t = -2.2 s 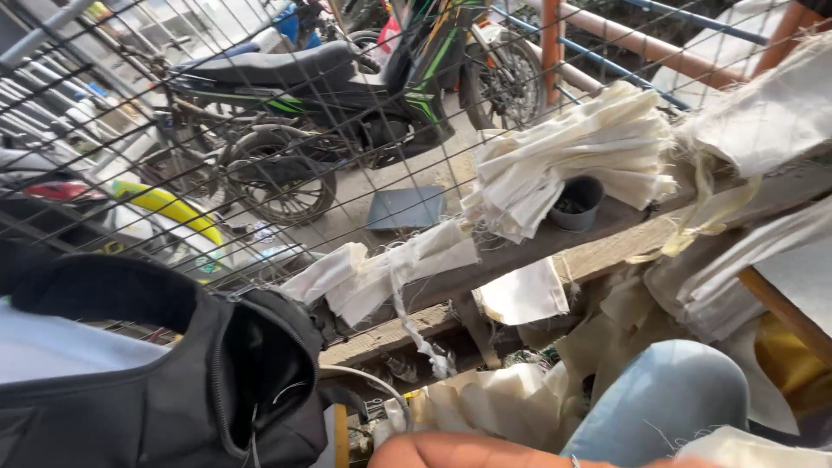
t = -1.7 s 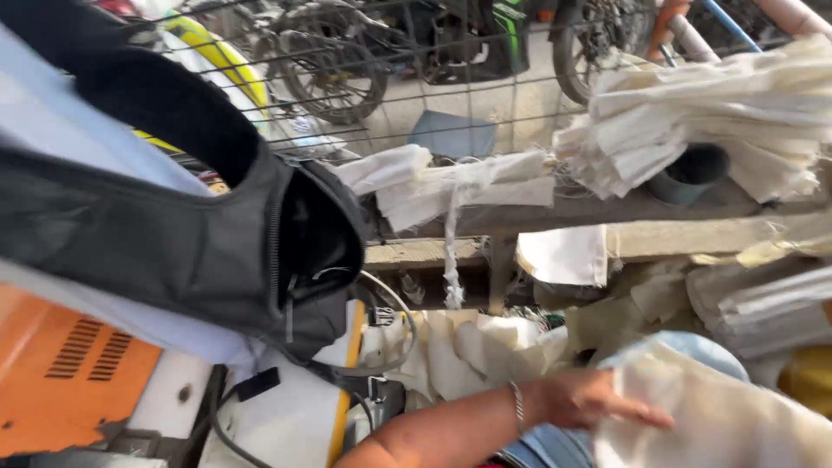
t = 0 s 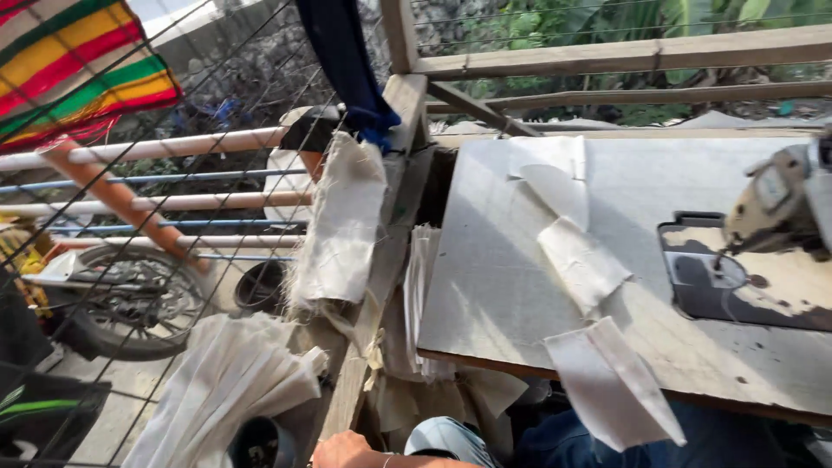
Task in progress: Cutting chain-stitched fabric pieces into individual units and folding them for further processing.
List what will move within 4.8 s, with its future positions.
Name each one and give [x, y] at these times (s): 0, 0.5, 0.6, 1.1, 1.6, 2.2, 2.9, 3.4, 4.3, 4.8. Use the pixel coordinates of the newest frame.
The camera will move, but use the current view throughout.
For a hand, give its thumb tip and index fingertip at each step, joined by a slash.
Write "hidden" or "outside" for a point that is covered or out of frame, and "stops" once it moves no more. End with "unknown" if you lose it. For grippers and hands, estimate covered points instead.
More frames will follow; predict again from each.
black-handled scissors: hidden hidden hidden outside [705, 429] [511, 321] outside outside outside outside
chain of stitched white fabric pieces: [582, 279] [582, 279] [582, 279] [582, 279] [582, 279] [503, 254] [538, 316] [518, 357] [543, 384] [557, 408]

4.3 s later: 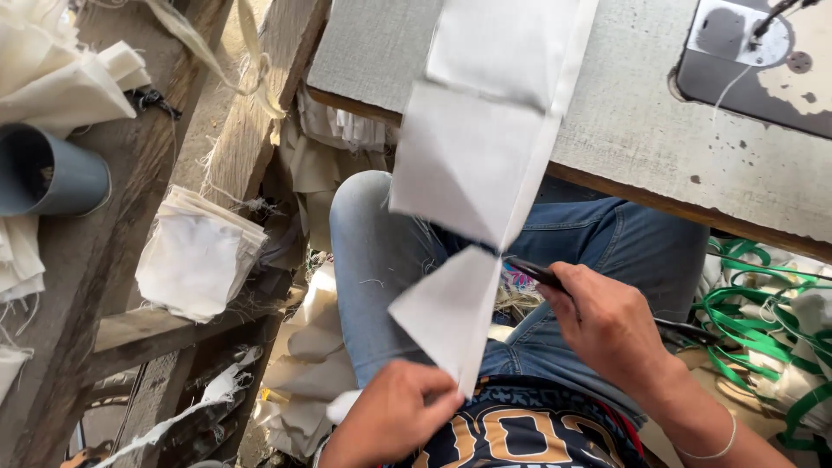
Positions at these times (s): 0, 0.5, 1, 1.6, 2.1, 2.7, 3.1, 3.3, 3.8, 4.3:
black-handled scissors: [578, 289] [566, 308] [584, 213] [503, 359] [570, 331] [581, 331] [565, 333] [556, 337] [510, 218] [542, 254]
chain of stitched white fabric pieces: [474, 162] [483, 191] [493, 75] [531, 117] [472, 188] [498, 203] [502, 202] [530, 116] [542, 90] [562, 91]
loose bunch of white fabric pieces: [345, 407] [344, 388] [295, 287] [422, 251] [286, 398] [345, 398] [345, 404] [405, 386] [242, 278] [457, 198]
left hand: [460, 393]/[443, 414] [437, 423]/[412, 434] [285, 338]/[306, 321] [490, 300]/[500, 324] [400, 444]/[377, 437] [433, 453]/[407, 459] [430, 458]/[401, 462] outside/[396, 465] [242, 260]/[272, 286] [534, 211]/[540, 228]
right hand: [544, 293]/[550, 276] [527, 308]/[528, 286] [540, 202]/[559, 191] [462, 397]/[445, 383] [514, 327]/[513, 315] [515, 330]/[521, 315] [498, 337]/[502, 309] [490, 343]/[499, 316] [467, 224]/[509, 210] [519, 232]/[530, 254]

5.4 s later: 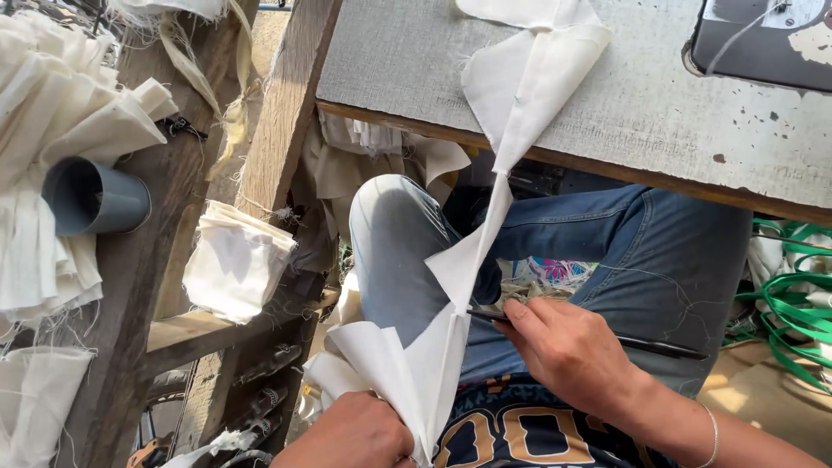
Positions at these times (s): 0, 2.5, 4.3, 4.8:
black-handled scissors: [572, 333] hidden hidden [538, 374]
chain of stitched white fabric pieces: [514, 143] [535, 105] hidden [558, 66]
loose bunch of white fabric pieces: [370, 371] [403, 290] [370, 329] [436, 269]
left hand: [415, 465]/[384, 463] [450, 351]/[435, 363] [383, 295]/[399, 299] [522, 282]/[474, 309]
right hand: [502, 322]/[509, 314] [483, 368]/[487, 376] [507, 213]/[503, 214] [481, 388]/[471, 334]

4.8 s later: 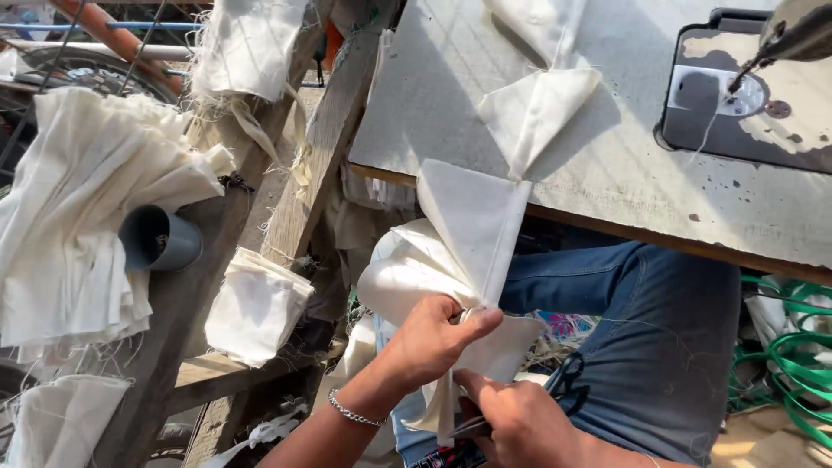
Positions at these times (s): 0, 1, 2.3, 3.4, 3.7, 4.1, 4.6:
black-handled scissors: [520, 406] [596, 349] [581, 309] [656, 349] [623, 370] [578, 398] [621, 334]
chain of stitched white fabric pieces: [526, 137] [513, 169] [510, 119] [547, 175] [542, 185] [528, 179] [526, 176]
loose bunch of white fabric pieces: [422, 299] [402, 401] [354, 353] [484, 319] [508, 326] [501, 307] [493, 308]
left hand: [497, 311]/[456, 335] outside [329, 394]/[314, 418] [493, 277]/[501, 285] [560, 293]/[564, 292] [537, 289]/[549, 299] [539, 287]/[548, 307]
right hand: [467, 420]/[457, 367] [513, 339]/[521, 318] [523, 259]/[539, 240] [616, 329]/[620, 346] [568, 361]/[612, 384] [526, 382]/[562, 422] [542, 322]/[559, 306]

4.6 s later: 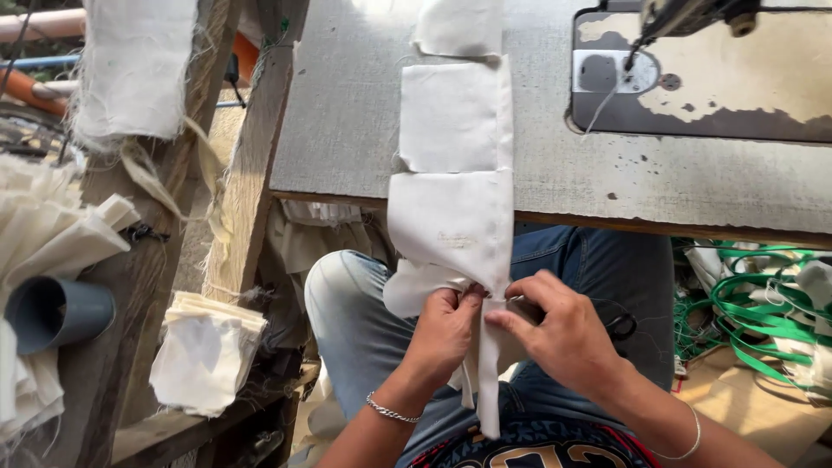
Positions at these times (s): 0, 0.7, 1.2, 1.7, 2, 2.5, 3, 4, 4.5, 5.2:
black-handled scissors: [566, 319] [543, 301] [549, 320] [542, 330] [573, 320] [591, 279] [577, 243] [510, 264] [629, 327] [561, 362]
chain of stitched white fabric pieces: [455, 175] [446, 183] [444, 181] [442, 172] [435, 164] [432, 160] [429, 155] [450, 84] [466, 147] [467, 169]
loose bunch of white fabric pieces: [442, 312] [450, 326] [445, 326] [440, 323] [439, 329] [412, 385] [417, 386] [308, 347] [460, 319] [468, 317]
left hand: [483, 284]/[496, 302] [483, 278]/[496, 287] [475, 279]/[485, 304] [477, 304]/[486, 318] [444, 291]/[412, 324] [415, 354]/[370, 380] [420, 360]/[376, 388] [281, 366]/[283, 360] [457, 277]/[459, 287] [474, 281]/[477, 283]
right hand: [490, 319]/[506, 300] [494, 301]/[485, 281] [493, 312]/[491, 315] [484, 333]/[482, 307] [530, 346]/[519, 318] [511, 254]/[530, 258] [483, 242]/[500, 234] [474, 223]/[491, 254] [554, 360]/[584, 348] [451, 390]/[489, 367]

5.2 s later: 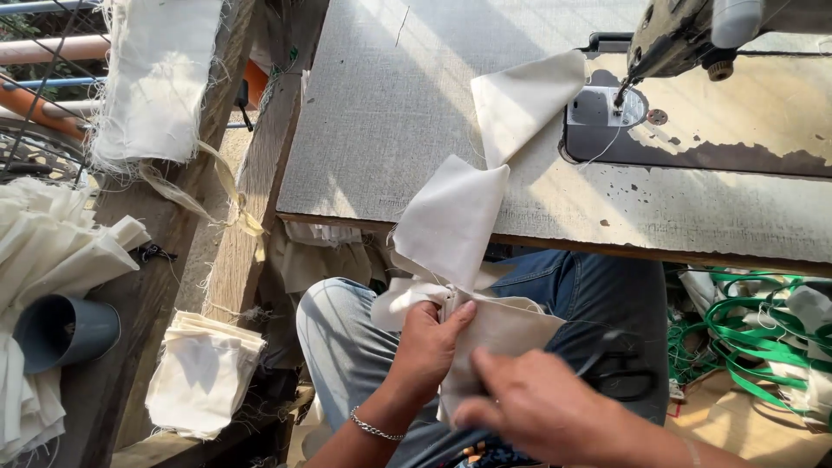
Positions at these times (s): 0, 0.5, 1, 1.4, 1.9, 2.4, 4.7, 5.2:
black-handled scissors: [559, 383] [621, 311] [606, 211] [581, 197] [566, 188] [556, 197] hidden [498, 109]
chain of stitched white fabric pieces: [468, 195] [477, 193] [481, 197] [464, 192] [512, 139] stops
loose bunch of white fabric pieces: [468, 338] [467, 367] [451, 372] [458, 354] [444, 321] [442, 323] [337, 344] [377, 404]
left hand: [475, 303]/[477, 305] [458, 325]/[443, 351] [428, 341]/[428, 352] [442, 319]/[452, 310] [441, 320]/[449, 309] [443, 329]/[448, 319] [369, 324]/[369, 301] [383, 381]/[398, 385]
right hand: [451, 411]/[489, 388] [519, 280]/[543, 282] [498, 207]/[518, 210] [485, 207]/[506, 203] [500, 202]/[494, 204] [495, 201]/[490, 206] [289, 333]/[222, 365] [420, 340]/[377, 331]

